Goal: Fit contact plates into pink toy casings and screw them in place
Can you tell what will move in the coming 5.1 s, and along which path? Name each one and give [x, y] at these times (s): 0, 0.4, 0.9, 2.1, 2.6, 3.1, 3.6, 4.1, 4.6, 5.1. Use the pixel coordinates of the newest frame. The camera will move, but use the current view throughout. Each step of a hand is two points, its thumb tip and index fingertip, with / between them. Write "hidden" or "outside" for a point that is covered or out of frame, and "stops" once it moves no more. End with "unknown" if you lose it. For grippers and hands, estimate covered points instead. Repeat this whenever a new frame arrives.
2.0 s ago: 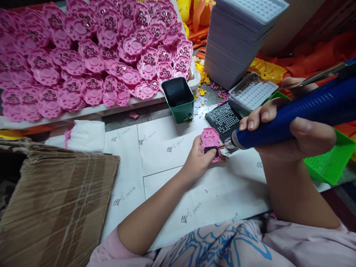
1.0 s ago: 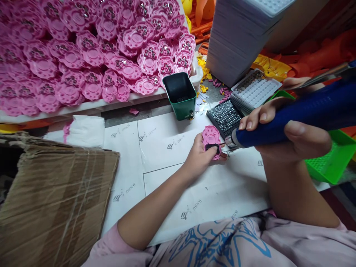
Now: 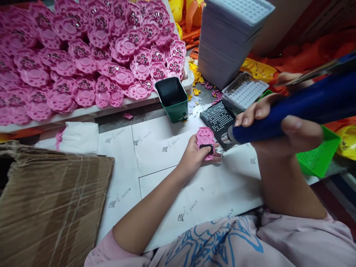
blue electric screwdriver: [295, 111] [320, 83] [307, 83] [274, 121] [261, 127] [252, 137] [242, 143] [270, 124] [288, 97] [292, 93]
left hand: [214, 148]/[207, 136] [208, 138]/[207, 135] [209, 142]/[206, 136] [200, 133]/[205, 132] [200, 134]/[204, 133] [199, 134]/[203, 133] [199, 133]/[202, 134] [200, 133]/[206, 133] [194, 132]/[209, 131] [194, 131]/[209, 133]
right hand: [281, 119]/[296, 83] [281, 90]/[288, 87] [269, 92]/[277, 88] [276, 125]/[285, 87] [261, 136]/[267, 96] [249, 147]/[241, 130] [233, 156]/[226, 145] [278, 122]/[276, 124] [269, 99]/[277, 92] [264, 97]/[279, 88]

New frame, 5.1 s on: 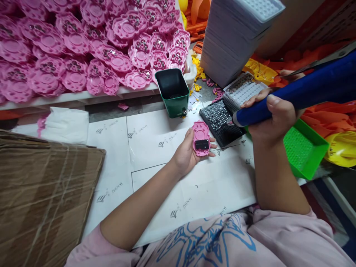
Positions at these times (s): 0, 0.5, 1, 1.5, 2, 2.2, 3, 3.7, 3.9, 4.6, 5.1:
blue electric screwdriver: [298, 94] [295, 110] [261, 132] [258, 133] [252, 139] [251, 143] [287, 115] [291, 98] [291, 98] [291, 98] [294, 108]
right hand: [270, 97]/[284, 89] [300, 103]/[314, 83] [263, 145]/[272, 101] [263, 142]/[275, 106] [253, 154]/[239, 139] [245, 161]/[233, 145] [290, 110]/[288, 115] [269, 99]/[282, 92] [271, 100]/[283, 97] [268, 100]/[278, 92] [304, 103]/[310, 90]

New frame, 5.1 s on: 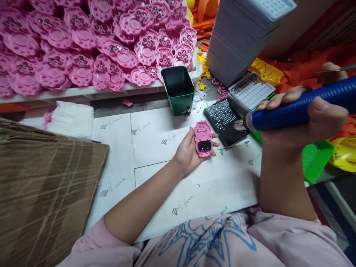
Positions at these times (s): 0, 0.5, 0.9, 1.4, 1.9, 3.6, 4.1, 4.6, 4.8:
blue electric screwdriver: [303, 109] hidden [252, 135] [240, 140] [235, 146] outside outside outside outside
left hand: [193, 128]/[213, 129] [198, 129]/[215, 133] [198, 129]/[217, 131] [197, 129]/[217, 131] [194, 129]/[211, 134] [194, 128]/[212, 131] [208, 143]/[208, 128] [201, 132]/[213, 132] [191, 126]/[209, 128]
right hand: [315, 104]/[322, 91] [292, 137]/[311, 90] [281, 136]/[280, 131] [268, 142]/[264, 131] [249, 151]/[238, 139] outside outside outside [269, 125]/[270, 123]

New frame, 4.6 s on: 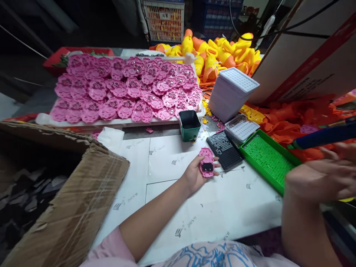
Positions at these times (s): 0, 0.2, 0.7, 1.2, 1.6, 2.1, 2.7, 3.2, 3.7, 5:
pink toy casing with black cover: [206, 162] [206, 162] [206, 163] [207, 162] [208, 164] [206, 164] [207, 166] [205, 165] [205, 164] [199, 158]
left hand: [205, 155]/[214, 156] [198, 150]/[212, 153] [196, 150]/[212, 154] [205, 151]/[212, 152] [211, 158]/[210, 153] [209, 160]/[209, 152] [208, 159]/[212, 153] [207, 158]/[211, 153] [204, 153]/[210, 152] [211, 161]/[202, 149]
right hand: [355, 171]/outside [249, 151]/[249, 150] [218, 166]/[215, 162] [219, 163]/[219, 158] [222, 150]/[225, 141] [214, 154]/[220, 140] [216, 130]/[220, 129] [214, 132]/[217, 129] [212, 132]/[216, 128] [213, 164]/[211, 164]

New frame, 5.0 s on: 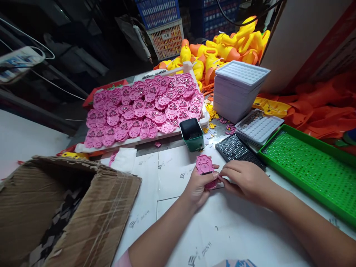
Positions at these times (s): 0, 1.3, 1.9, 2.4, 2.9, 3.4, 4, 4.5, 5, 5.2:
pink toy casing with black cover: [206, 171] [222, 191] [223, 193] [221, 193] [222, 198] [223, 196] [223, 191] [225, 192] [147, 153] [153, 147]
left hand: [219, 175]/[210, 159] [221, 176]/[233, 180] [220, 184]/[231, 180] [218, 186]/[232, 181] [222, 196]/[235, 189] [221, 192]/[236, 192] [223, 193]/[234, 187] [242, 210]/[239, 192] [155, 154]/[149, 146] [158, 151]/[153, 144]
right hand: [222, 178]/[221, 179] [227, 168]/[228, 172] [227, 168]/[227, 173] [228, 174]/[224, 178] [230, 181]/[231, 188] [230, 181]/[226, 185] [229, 178]/[224, 180] [235, 177]/[224, 167] [231, 178]/[222, 173] [229, 178]/[222, 177]

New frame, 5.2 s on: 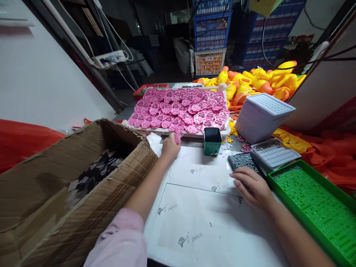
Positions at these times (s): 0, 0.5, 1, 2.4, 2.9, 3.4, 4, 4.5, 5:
pink toy casing with black cover: [177, 139] [176, 142] [208, 186] [220, 195] [219, 195] [217, 196] [215, 197] stops
small pink plastic piece: [181, 140] [183, 142] [219, 182] [218, 182] [219, 183] [219, 183] [218, 185] [217, 185] [215, 185]
left hand: [179, 143]/[178, 136] [189, 143]/[182, 139] [214, 180]/[216, 177] [216, 177]/[218, 184] [217, 180]/[218, 184] [217, 180]/[220, 183] [216, 180]/[219, 186] [215, 180]/[218, 188] [220, 186]/[219, 190]
right hand: [237, 181]/[231, 178] [234, 180]/[230, 176] [223, 188]/[220, 181] [224, 185]/[219, 180] [223, 187]/[220, 181] [223, 188]/[222, 185] [222, 189]/[224, 192] [222, 189]/[225, 192] [220, 191]/[221, 191]

